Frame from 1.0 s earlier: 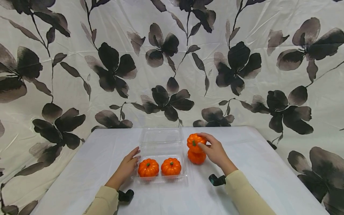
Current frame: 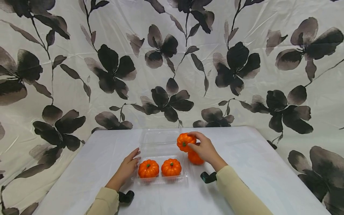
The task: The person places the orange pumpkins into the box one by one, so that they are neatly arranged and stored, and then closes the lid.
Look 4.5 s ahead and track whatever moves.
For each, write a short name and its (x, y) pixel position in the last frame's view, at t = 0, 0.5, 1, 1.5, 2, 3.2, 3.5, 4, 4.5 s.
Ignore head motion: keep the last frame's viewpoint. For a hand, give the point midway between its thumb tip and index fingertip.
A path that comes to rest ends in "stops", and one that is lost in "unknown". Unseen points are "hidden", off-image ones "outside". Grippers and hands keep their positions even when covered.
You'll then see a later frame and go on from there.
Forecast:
small orange pumpkin: (186, 142) (180, 143) (173, 144) (167, 146) (161, 146) (153, 151) (152, 152) (151, 152) (150, 154)
right hand: (183, 138) (176, 140) (170, 141) (164, 142) (158, 143) (149, 149) (148, 149) stops

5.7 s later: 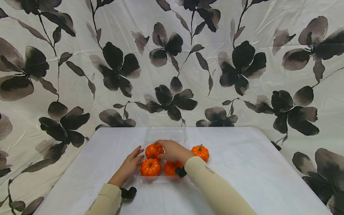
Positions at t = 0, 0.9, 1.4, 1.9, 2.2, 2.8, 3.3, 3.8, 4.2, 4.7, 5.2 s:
right hand: (152, 150) (160, 150) (166, 150) (175, 149) (180, 149) (187, 147) (190, 148) (192, 148) stops

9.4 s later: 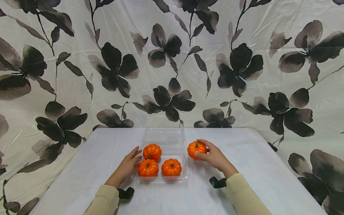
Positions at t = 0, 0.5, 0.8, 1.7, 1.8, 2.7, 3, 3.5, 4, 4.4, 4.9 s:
small orange pumpkin: (197, 150) (195, 148) (193, 147) (188, 146) (188, 146) (185, 144) (184, 144) (182, 146) (180, 145) (177, 147) (175, 149)
right hand: (190, 146) (188, 144) (188, 141) (183, 140) (183, 139) (180, 137) (179, 138) (177, 140) (175, 141) (172, 142) (170, 144)

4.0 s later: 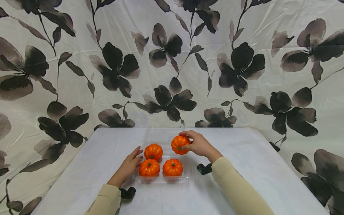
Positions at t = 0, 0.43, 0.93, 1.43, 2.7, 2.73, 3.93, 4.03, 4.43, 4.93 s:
small orange pumpkin: (181, 145) (178, 146) (176, 148) (175, 150) (175, 153) stops
right hand: (175, 141) (173, 142) (171, 144) (170, 147) (172, 150) (172, 150) (176, 142) (177, 141) (179, 138) (180, 138)

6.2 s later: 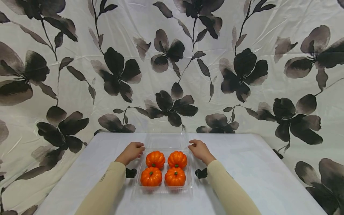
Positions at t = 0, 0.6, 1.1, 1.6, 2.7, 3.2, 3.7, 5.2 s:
left hand: (140, 146) (140, 144) (140, 140) (140, 134) (138, 128) (138, 130) (140, 131) (136, 147)
right hand: (184, 144) (184, 141) (185, 139) (185, 135) (187, 131) (187, 131) (188, 132) (190, 147)

